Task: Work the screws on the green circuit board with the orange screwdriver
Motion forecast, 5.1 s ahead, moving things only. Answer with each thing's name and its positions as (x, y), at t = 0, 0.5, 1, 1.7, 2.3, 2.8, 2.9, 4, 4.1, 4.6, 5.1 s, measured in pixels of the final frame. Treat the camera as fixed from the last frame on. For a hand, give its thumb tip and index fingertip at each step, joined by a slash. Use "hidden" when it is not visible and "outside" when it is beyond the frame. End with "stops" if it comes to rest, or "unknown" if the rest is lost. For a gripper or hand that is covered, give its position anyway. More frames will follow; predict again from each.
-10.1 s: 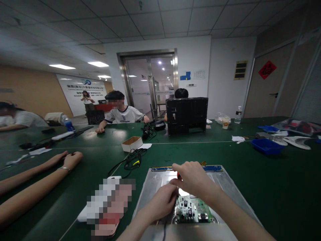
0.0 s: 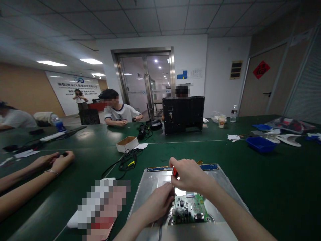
right hand: (173, 178)/(171, 171) (168, 172)/(173, 171) (166, 179)/(173, 173) (172, 179)/(172, 170) (172, 177)/(171, 170) (173, 176)/(171, 170) (173, 178)/(171, 170) (173, 177)/(172, 171) (169, 177)/(172, 172) stops

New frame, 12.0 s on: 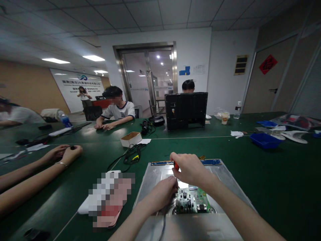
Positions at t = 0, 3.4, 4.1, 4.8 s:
orange-handled screwdriver: (177, 169) (177, 169) (181, 162) (182, 162)
left hand: (174, 189)/(177, 189) (175, 190)/(179, 186) (170, 181)/(173, 182) (166, 180)/(169, 182)
right hand: (176, 169)/(173, 164) (176, 170)/(173, 164) (180, 163)/(177, 155) (180, 162)/(178, 155)

